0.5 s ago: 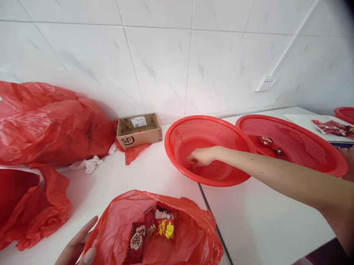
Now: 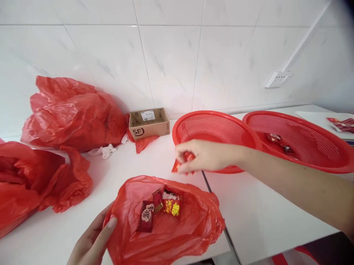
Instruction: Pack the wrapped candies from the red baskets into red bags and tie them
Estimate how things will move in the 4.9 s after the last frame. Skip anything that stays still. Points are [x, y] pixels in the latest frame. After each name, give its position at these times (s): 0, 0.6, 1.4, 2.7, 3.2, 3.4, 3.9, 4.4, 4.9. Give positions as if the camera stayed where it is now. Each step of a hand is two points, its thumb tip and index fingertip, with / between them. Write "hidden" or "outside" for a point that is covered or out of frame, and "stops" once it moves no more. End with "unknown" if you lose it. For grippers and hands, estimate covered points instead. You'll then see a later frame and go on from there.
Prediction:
red plastic bag: [163, 219] [163, 222] [162, 225] [119, 222] [106, 233] [97, 246] [124, 218] [136, 199] [120, 210]
small red wrapped candies: [183, 161] [162, 238] [162, 238] hidden hidden hidden hidden hidden hidden
left hand: [117, 218]/[121, 200] [115, 224]/[118, 198] [117, 225]/[130, 211] [21, 163]/[64, 144] [101, 162]/[100, 185] [98, 169]/[102, 193] [93, 191]/[106, 186] [99, 215]/[107, 214] [76, 189]/[107, 185]
right hand: [179, 177]/[188, 168] [173, 169]/[166, 166] [155, 197]/[154, 186] [143, 150]/[142, 136] [111, 170]/[97, 163] [114, 182]/[107, 174] [121, 176]/[105, 169] [152, 148]/[155, 155] [120, 152]/[126, 159]

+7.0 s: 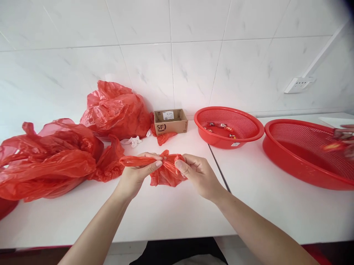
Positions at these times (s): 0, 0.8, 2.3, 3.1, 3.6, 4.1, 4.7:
red plastic bag: [167, 171] [158, 183] [146, 170] [129, 197] [5, 257] outside hidden
red plastic bag: [110, 160] [110, 160] [110, 160] [110, 160] [110, 160] [110, 160] [120, 167]
left hand: [161, 162]/[161, 161] [151, 156]/[146, 159] [140, 142]/[134, 146] [96, 159]/[96, 162] unknown
right hand: [176, 163]/[186, 176] [156, 158]/[158, 150] [161, 165]/[165, 164] [135, 184]/[131, 177] [145, 167]/[144, 161] [147, 165]/[146, 164] [149, 171]/[141, 167]

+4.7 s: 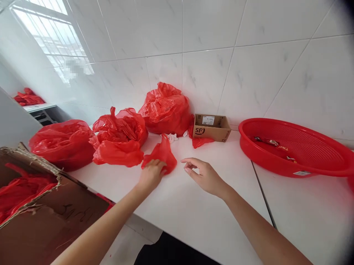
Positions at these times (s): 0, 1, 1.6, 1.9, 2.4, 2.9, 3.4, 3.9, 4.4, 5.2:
red plastic bag: [161, 155] [200, 148] [218, 198] [211, 188] [216, 191] [210, 198] [214, 223] [202, 228] [216, 236] [211, 229]
red plastic basket with white sticker: [293, 148] [293, 148] [293, 148] [293, 148] [293, 148] [297, 144] [328, 182] outside [280, 165] [268, 164]
large red and gold candy packet: hidden hidden hidden hidden hidden hidden [309, 200] [309, 200] [309, 200] [257, 157]
left hand: [163, 168]/[165, 167] [191, 174]/[186, 153] [187, 197]/[190, 207] [176, 202]/[177, 198] [203, 182]/[200, 185] [177, 181]/[186, 173] [184, 201]/[187, 193] [182, 193]/[180, 185] [193, 199]/[192, 190] [188, 197]/[187, 186]
right hand: [186, 168]/[180, 162] [226, 143]/[218, 143] [207, 194]/[204, 196] [239, 202]/[223, 177] [224, 208]/[210, 191] [263, 161]/[257, 149] [274, 155]/[269, 146] [277, 202]/[271, 191] [223, 160]/[223, 157] [260, 149]/[278, 151]

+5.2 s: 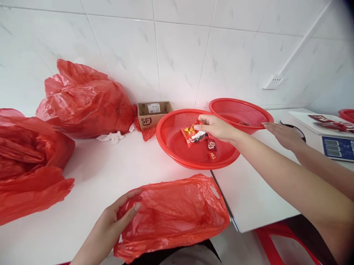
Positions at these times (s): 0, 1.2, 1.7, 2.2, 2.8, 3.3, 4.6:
red plastic bag: [171, 216] [164, 210] [154, 216] [162, 214] [159, 218] [143, 215] [152, 204]
large red and gold candy packet: [194, 135] [187, 160] [175, 192] [176, 196] stops
handful of red wrapped candies: hidden [185, 137] [185, 137] [185, 137] [209, 169] [216, 143] [143, 198]
left hand: [140, 201]/[141, 187] [138, 192]/[139, 184] [139, 210]/[137, 184] [133, 215]/[132, 187] [133, 221]/[131, 191] [119, 201]/[115, 174] [127, 187]/[125, 167]
right hand: [194, 128]/[205, 126] [189, 162]/[186, 155] [177, 192]/[172, 171] [208, 145]/[206, 134] [208, 177]/[204, 170] [211, 152]/[204, 142] [226, 154]/[224, 149]

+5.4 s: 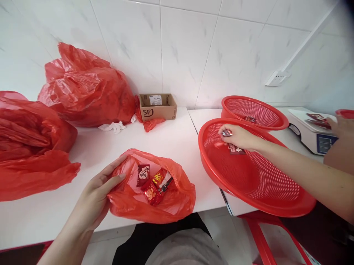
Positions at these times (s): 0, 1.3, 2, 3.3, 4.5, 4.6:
red plastic bag: [152, 188] [154, 197] [169, 193] [134, 159] [132, 175] [137, 173]
red plastic basket: [254, 113] [256, 112] [202, 65] [213, 129] stops
handful of dark red wrapped candies: [231, 141] [166, 206] [166, 206] hidden hidden hidden
left hand: [130, 172]/[127, 156] [138, 173]/[141, 163] [156, 153]/[155, 142] [43, 132]/[54, 136] [133, 160]/[136, 155] [122, 151]/[132, 144]
right hand: [224, 141]/[220, 137] [234, 116]/[237, 119] [224, 84]/[222, 86] [180, 93]/[186, 104] [137, 131]/[127, 130] [138, 141]/[124, 135]

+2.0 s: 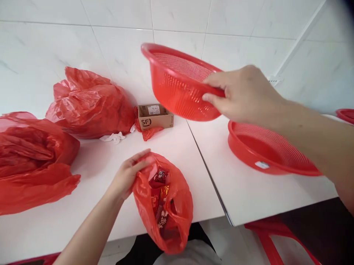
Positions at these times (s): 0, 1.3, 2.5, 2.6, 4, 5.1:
red plastic bag: [164, 202] [125, 170] [122, 186] [130, 184] [131, 180] [128, 199]
red plastic basket: [185, 82] [203, 138] stops
left hand: [151, 162]/[150, 151] [45, 149]/[53, 152] [125, 171]/[127, 166] [116, 163]/[125, 156] [136, 167]/[140, 164] [109, 177]/[111, 177]
right hand: [208, 97]/[207, 98] [166, 108]/[172, 118] [127, 145]/[118, 144] [131, 152]/[118, 147] [143, 159]/[143, 154] [135, 180]/[131, 188]

